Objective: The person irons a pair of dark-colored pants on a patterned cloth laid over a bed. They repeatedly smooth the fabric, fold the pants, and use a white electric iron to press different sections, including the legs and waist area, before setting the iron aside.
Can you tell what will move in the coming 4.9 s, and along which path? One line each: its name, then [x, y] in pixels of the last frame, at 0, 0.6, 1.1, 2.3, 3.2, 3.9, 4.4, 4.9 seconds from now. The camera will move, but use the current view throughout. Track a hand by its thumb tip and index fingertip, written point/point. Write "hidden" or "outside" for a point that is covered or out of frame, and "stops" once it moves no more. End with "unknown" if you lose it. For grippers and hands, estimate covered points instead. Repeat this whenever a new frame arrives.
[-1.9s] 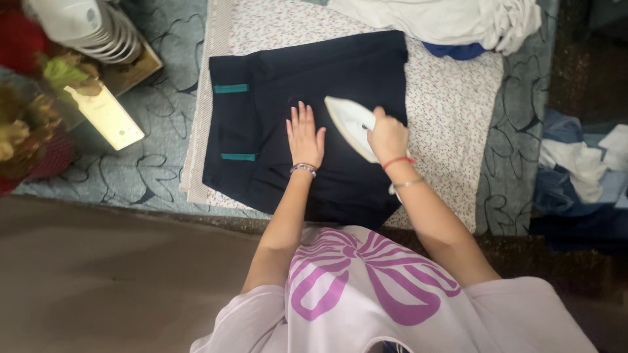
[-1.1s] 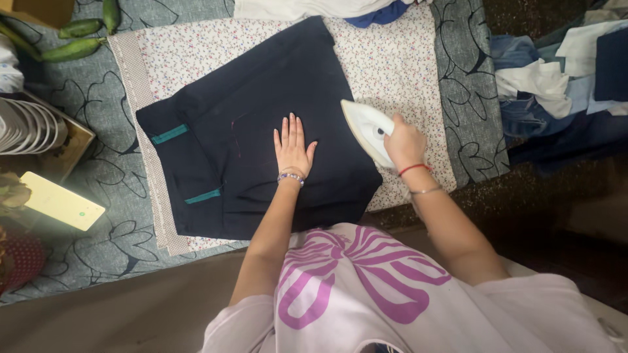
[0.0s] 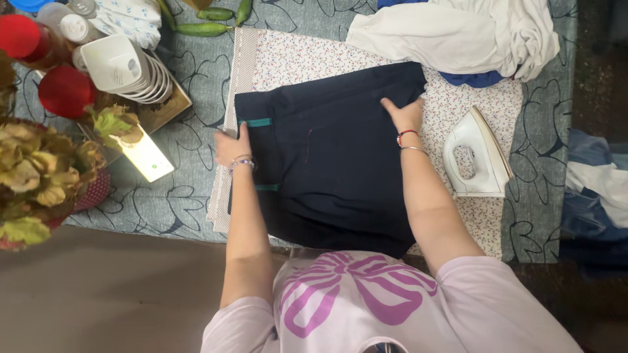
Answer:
dark navy pants with teal loops: [329, 157] [344, 134] [352, 102] [346, 123] [336, 129] [335, 134] [344, 138] [338, 124]
left hand: [247, 126]/[225, 133] [267, 105]/[260, 103] [246, 134]/[243, 134] [237, 202]/[223, 201] [298, 222]/[292, 214] [308, 233]/[311, 229] [272, 108]/[254, 114] [322, 129]/[309, 103]
right hand: [383, 103]/[416, 96] [418, 70]/[427, 66] [352, 126]/[360, 110] [370, 208]/[385, 191] [362, 230]/[368, 220] [373, 213]/[376, 199] [402, 125]/[422, 118] [358, 140]/[371, 114]

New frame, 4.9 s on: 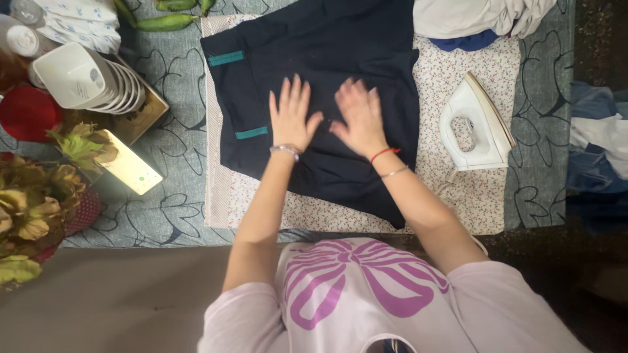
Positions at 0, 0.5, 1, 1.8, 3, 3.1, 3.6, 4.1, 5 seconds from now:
left hand: [305, 111]/[287, 84] [277, 130]/[273, 122] [291, 128]/[296, 123] [277, 131]/[280, 127] [278, 144]/[282, 139] [274, 145]/[278, 140] [323, 190]/[319, 174] [318, 186]/[322, 177] [310, 127]/[314, 122]
right hand: [347, 117]/[357, 86] [412, 120]/[414, 113] [418, 114]/[418, 108] [421, 121]/[424, 113] [424, 151]/[426, 147] [424, 155]/[422, 153] [406, 181]/[418, 170] [425, 199]/[426, 192] [414, 126]/[413, 114]

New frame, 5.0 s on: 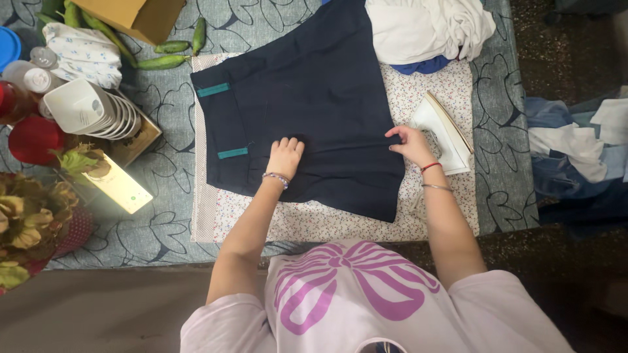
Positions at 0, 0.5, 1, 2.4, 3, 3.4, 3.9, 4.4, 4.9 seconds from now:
white electric iron: [442, 135] [442, 135] [442, 135] [442, 135] [448, 136] [398, 152] [388, 168] [393, 175] [393, 171]
left hand: [296, 153]/[299, 149] [289, 159]/[291, 151] [279, 162]/[283, 158] [333, 152]/[323, 127] [364, 171]/[354, 141] [356, 167]/[345, 141] [345, 164]/[337, 141] [346, 166]/[336, 143] [353, 167]/[345, 143]
right hand: [390, 149]/[389, 137] [395, 149]/[396, 140] [385, 167]/[387, 155] [342, 146]/[346, 124] [418, 160]/[429, 145] [404, 155]/[414, 150] [390, 168]/[404, 159] [396, 173]/[410, 167] [397, 170]/[408, 160]

